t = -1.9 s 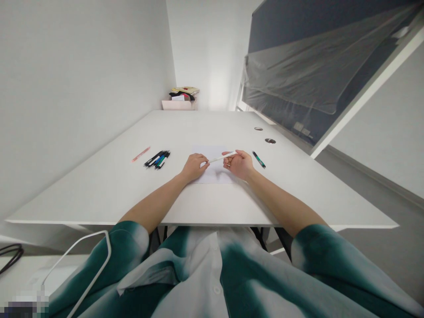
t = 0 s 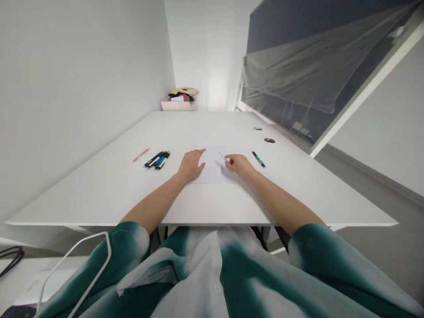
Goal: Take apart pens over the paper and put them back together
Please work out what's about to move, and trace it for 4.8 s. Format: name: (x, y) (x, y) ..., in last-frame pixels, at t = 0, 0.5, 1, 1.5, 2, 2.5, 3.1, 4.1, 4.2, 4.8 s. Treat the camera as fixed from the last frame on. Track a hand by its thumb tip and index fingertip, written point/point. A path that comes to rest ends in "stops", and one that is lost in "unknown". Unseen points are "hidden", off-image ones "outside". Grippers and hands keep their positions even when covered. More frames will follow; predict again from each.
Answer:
white pen: (226, 160) (253, 156) (254, 157) stops
left hand: (204, 164)/(206, 151) (203, 164)/(205, 159) (203, 164)/(205, 161) (203, 164)/(205, 161) (203, 165)/(204, 161) (201, 165)/(200, 162) (200, 167)/(199, 163) (167, 157)/(165, 157) stops
right hand: (226, 164)/(222, 161) (255, 158)/(254, 157) (256, 160)/(254, 158) (256, 159)/(255, 157) (254, 156)/(256, 156) (230, 160)/(228, 158) (225, 166)/(224, 163) (228, 162)/(227, 162) stops

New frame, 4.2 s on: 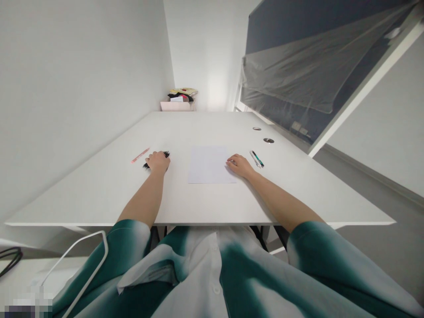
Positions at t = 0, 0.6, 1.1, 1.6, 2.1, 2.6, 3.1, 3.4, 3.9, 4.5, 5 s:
white pen with black grip: hidden (163, 158) (184, 157) (204, 160) (212, 161) stops
left hand: (166, 158)/(164, 157) (166, 159)/(162, 159) (185, 154)/(183, 146) (204, 156)/(199, 149) (203, 160)/(201, 160) stops
right hand: (227, 162)/(226, 162) (227, 163)/(226, 162) (228, 163)/(226, 163) (213, 167)/(211, 165) (220, 162)/(218, 162) (223, 161)/(226, 160) (223, 162)/(226, 161) stops

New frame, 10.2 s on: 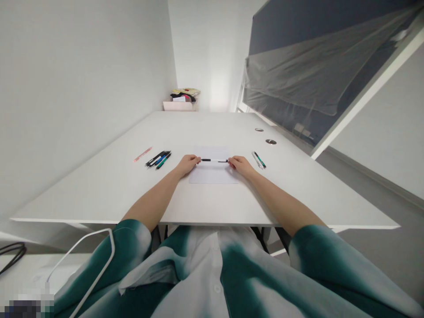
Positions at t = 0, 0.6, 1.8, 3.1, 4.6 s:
white pen with black grip: (215, 160) (218, 162) (220, 164) stops
left hand: (201, 158)/(199, 164) (204, 163)/(205, 161) (206, 159)/(207, 164) (209, 164)/(208, 169) (209, 167)/(210, 167)
right hand: (226, 159)/(229, 165) (225, 164)/(224, 161) (219, 165)/(220, 168) stops

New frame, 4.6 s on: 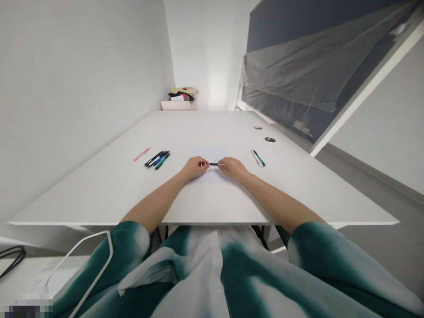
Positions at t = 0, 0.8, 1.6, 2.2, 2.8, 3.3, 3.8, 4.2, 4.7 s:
white pen with black grip: (221, 164) (235, 159) (236, 158) (221, 163) stops
thin ink refill: hidden (218, 158) (203, 159) (212, 166) (216, 167) stops
left hand: (208, 166)/(209, 166) (195, 160)/(197, 160) (198, 163)/(199, 164) (204, 170)/(207, 170) (208, 170)/(210, 170) (210, 169)/(211, 170) (203, 166)/(203, 166) (200, 166)/(204, 167) (196, 163)/(199, 158)
right hand: (219, 167)/(217, 166) (236, 161)/(230, 159) (236, 160)/(232, 159) (222, 164)/(219, 163) (216, 167)/(214, 167) (214, 171)/(212, 169) (216, 171)/(215, 172) (217, 167)/(217, 169) (224, 160)/(222, 162)

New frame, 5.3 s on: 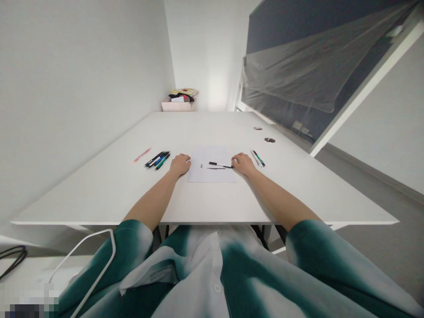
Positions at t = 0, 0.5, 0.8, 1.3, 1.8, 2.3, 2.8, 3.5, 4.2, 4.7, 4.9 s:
small pen tip cone: (201, 166) (201, 166) (201, 166) (201, 166) hidden hidden hidden hidden (206, 165) (209, 167) (210, 167)
left hand: (189, 162)/(190, 159) (189, 161)/(190, 159) (189, 161)/(190, 159) (197, 160)/(199, 157) (212, 171)/(215, 170) (209, 170)/(210, 172) (209, 170)/(210, 171) (210, 168)/(213, 167) (205, 167)/(207, 166) (208, 168)/(210, 168) (209, 169)/(211, 168)
right hand: (233, 161)/(231, 160) (233, 161)/(231, 160) (233, 162)/(232, 160) (233, 160)/(230, 159) (221, 169)/(216, 170) (217, 170)/(216, 171) stops

